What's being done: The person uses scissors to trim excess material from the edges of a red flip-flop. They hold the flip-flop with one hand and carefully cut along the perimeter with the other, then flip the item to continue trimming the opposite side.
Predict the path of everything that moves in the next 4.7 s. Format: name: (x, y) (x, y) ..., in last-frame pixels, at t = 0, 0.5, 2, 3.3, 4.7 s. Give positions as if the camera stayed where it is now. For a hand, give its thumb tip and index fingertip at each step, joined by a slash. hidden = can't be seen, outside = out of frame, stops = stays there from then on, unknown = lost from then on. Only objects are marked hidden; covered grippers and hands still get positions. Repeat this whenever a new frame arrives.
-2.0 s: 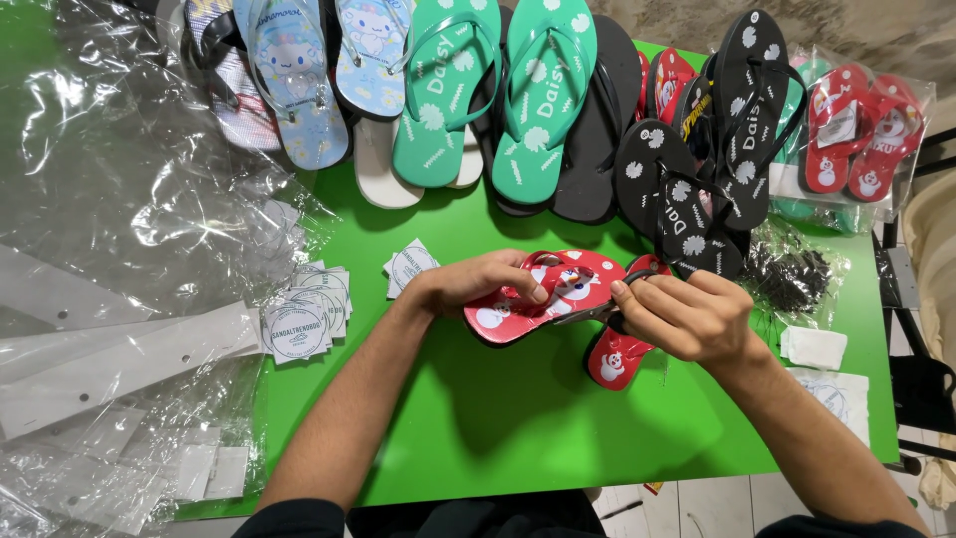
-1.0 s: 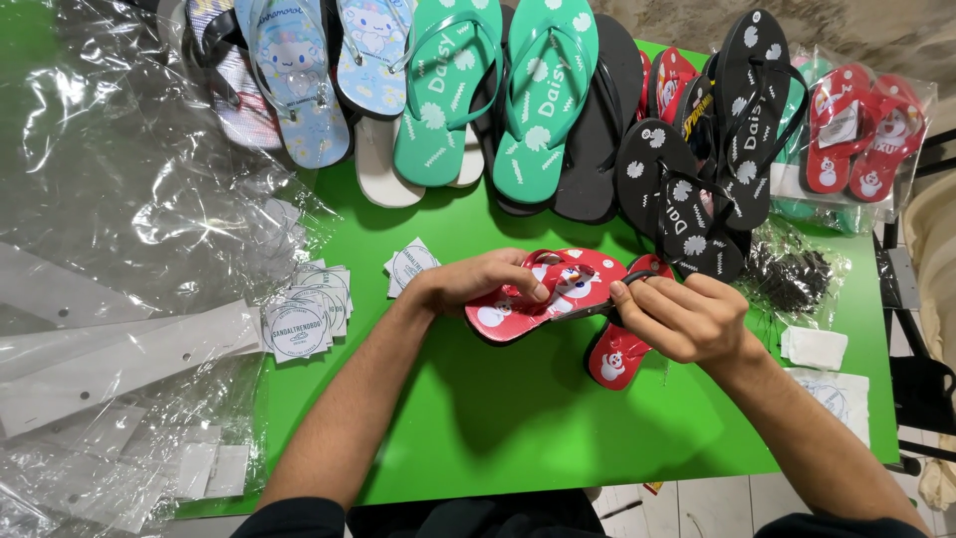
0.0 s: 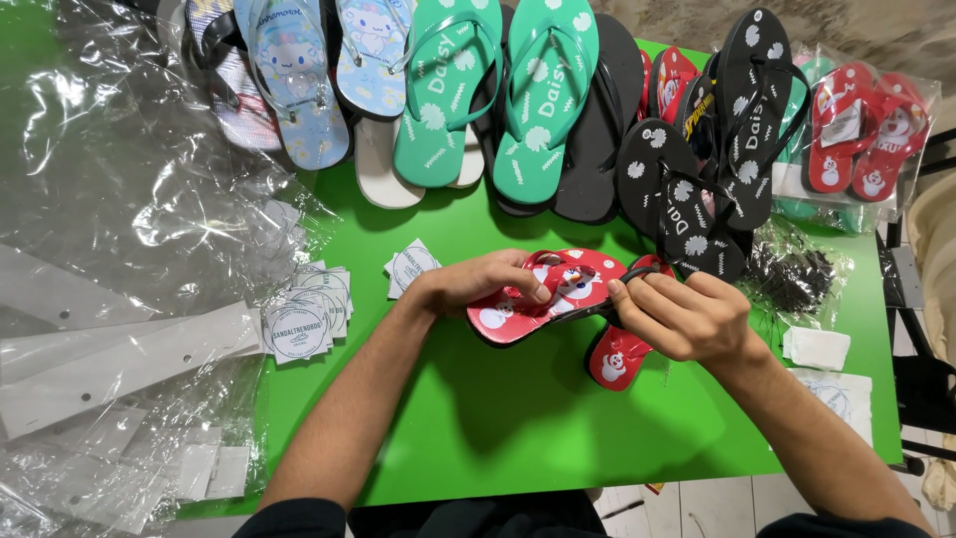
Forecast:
small red snowman flip-flop: (545, 296) (546, 297) (543, 295) (540, 235) (536, 247)
black-handled scissors: (606, 305) (607, 303) (594, 309) (649, 288) (565, 306)
left hand: (544, 298)/(543, 302) (548, 299)/(544, 305) (546, 295)/(545, 301) (552, 270)/(540, 206) (540, 277)/(541, 226)
right hand: (622, 281)/(622, 292) (623, 275)/(622, 289) (605, 295)/(606, 297) (599, 289)/(630, 266) (533, 340)/(549, 294)

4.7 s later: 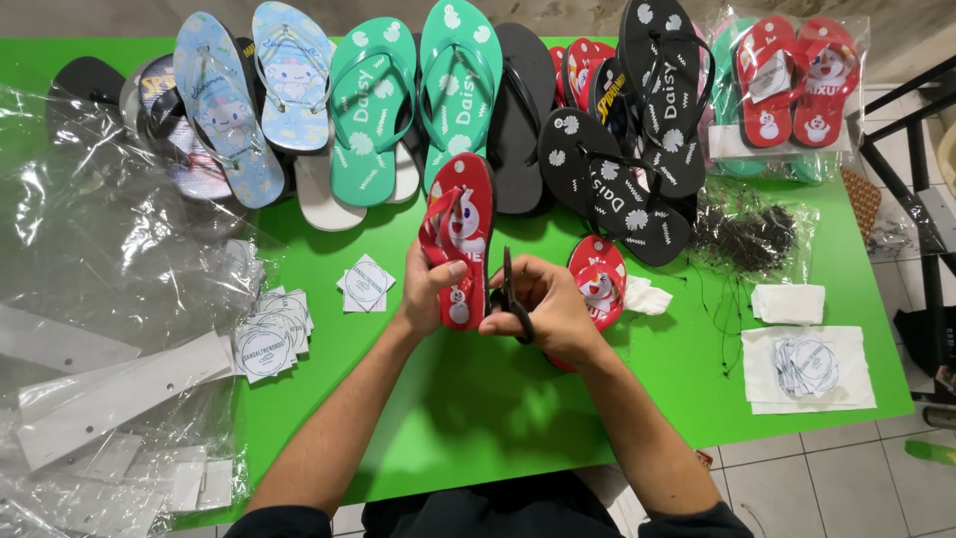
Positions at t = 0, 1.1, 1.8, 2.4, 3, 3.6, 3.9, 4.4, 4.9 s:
small red snowman flip-flop: (460, 239) (476, 239) (488, 234) (463, 225) (433, 227) (437, 226) (434, 223) (437, 225) (441, 227)
black-handled scissors: (508, 291) (546, 273) (535, 288) (542, 285) (511, 290) (513, 291) (521, 291) (512, 290) (511, 290)
left hand: (465, 265)/(466, 220) (481, 267)/(487, 226) (495, 265)/(493, 210) (486, 253)/(461, 207) (471, 250)/(428, 211) stops
right hand: (480, 327)/(493, 283) (513, 300)/(526, 271) (502, 311)/(517, 272) (508, 295)/(530, 266) (507, 302)/(519, 280) (521, 305)/(514, 283) (511, 291)/(521, 281) (510, 296)/(517, 281) (504, 298)/(515, 282)

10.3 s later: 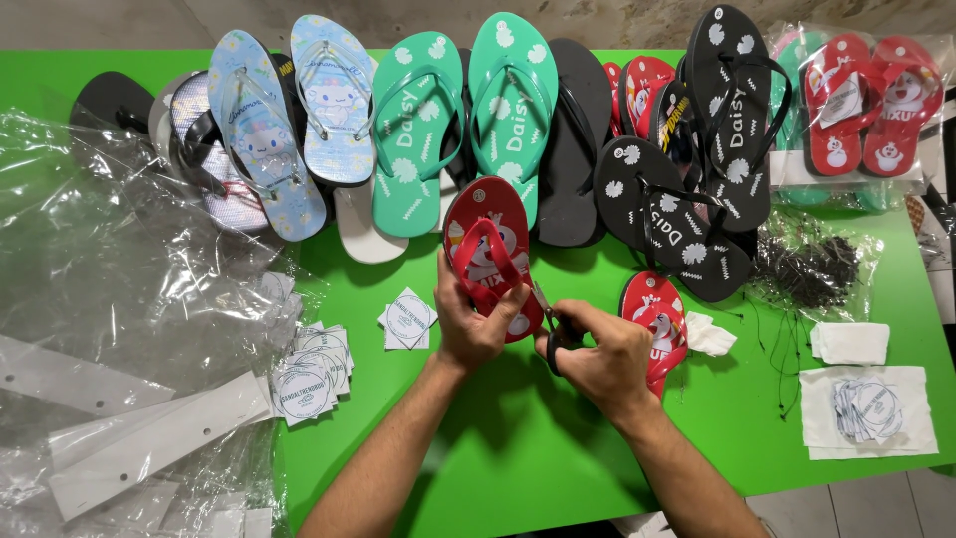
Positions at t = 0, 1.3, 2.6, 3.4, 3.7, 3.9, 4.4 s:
small red snowman flip-flop: (491, 257) (494, 257) (482, 255) (481, 253) (471, 247) (476, 248) (539, 293)
black-handled scissors: (551, 321) (558, 321) (548, 329) (553, 328) (574, 323) (576, 324) (591, 315)
left hand: (524, 285)/(484, 238) (525, 288)/(486, 239) (514, 285)/(473, 234) (509, 286)/(468, 230) (497, 275)/(458, 224) (493, 273)/(465, 215) (534, 320)/(548, 255)
right hand: (537, 329)/(555, 318) (541, 325)/(548, 313) (533, 337)/(547, 322) (537, 333)/(548, 328) (547, 318)/(561, 311) (540, 329)/(556, 305) (546, 333)/(575, 293)

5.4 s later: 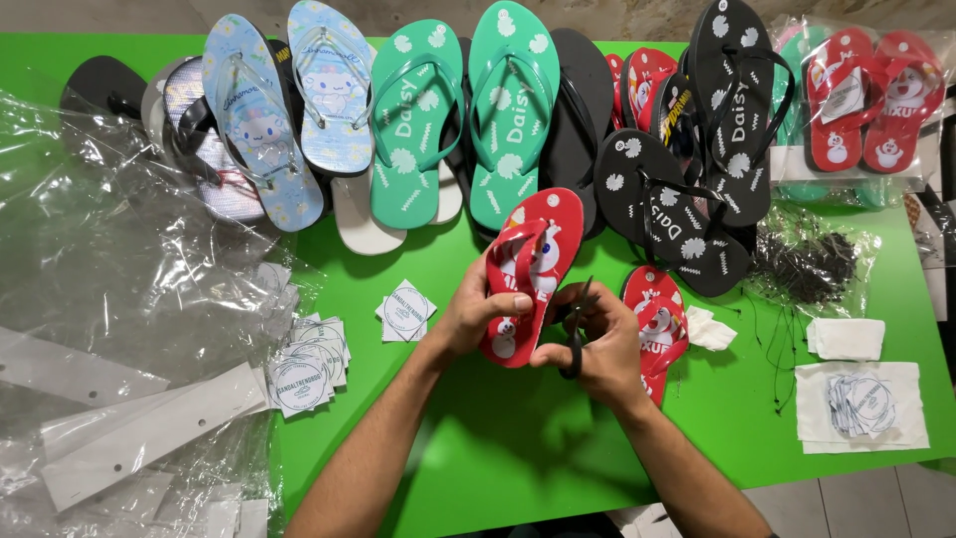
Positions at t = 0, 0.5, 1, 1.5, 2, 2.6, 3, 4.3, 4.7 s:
small red snowman flip-flop: (530, 275) (539, 270) (536, 268) (536, 272) (522, 271) (528, 287) (496, 296) (499, 330) (499, 330)
black-handled scissors: (577, 321) (618, 294) (603, 296) (592, 312) (570, 318) (693, 300) (663, 342) (631, 278) (619, 303)
small red snowman flip-flop: (654, 330) (654, 330) (654, 330) (654, 330) (654, 330) (654, 330) (633, 362) (617, 347) (595, 369)
left hand: (529, 302)/(539, 253) (548, 312)/(546, 243) (540, 314)/(556, 275) (513, 265)/(531, 293) (497, 244)/(545, 279) (522, 261)/(525, 304) (513, 307)/(485, 282) (607, 385)/(551, 290) (602, 383)/(539, 273)
right hand: (526, 361)/(558, 301) (567, 301)/(597, 277) (555, 303)/(585, 278) (546, 301)/(578, 280) (539, 305)/(560, 289) (645, 300)/(685, 268) (637, 333)/(661, 302) (583, 301)/(610, 256) (576, 306)/(606, 272)

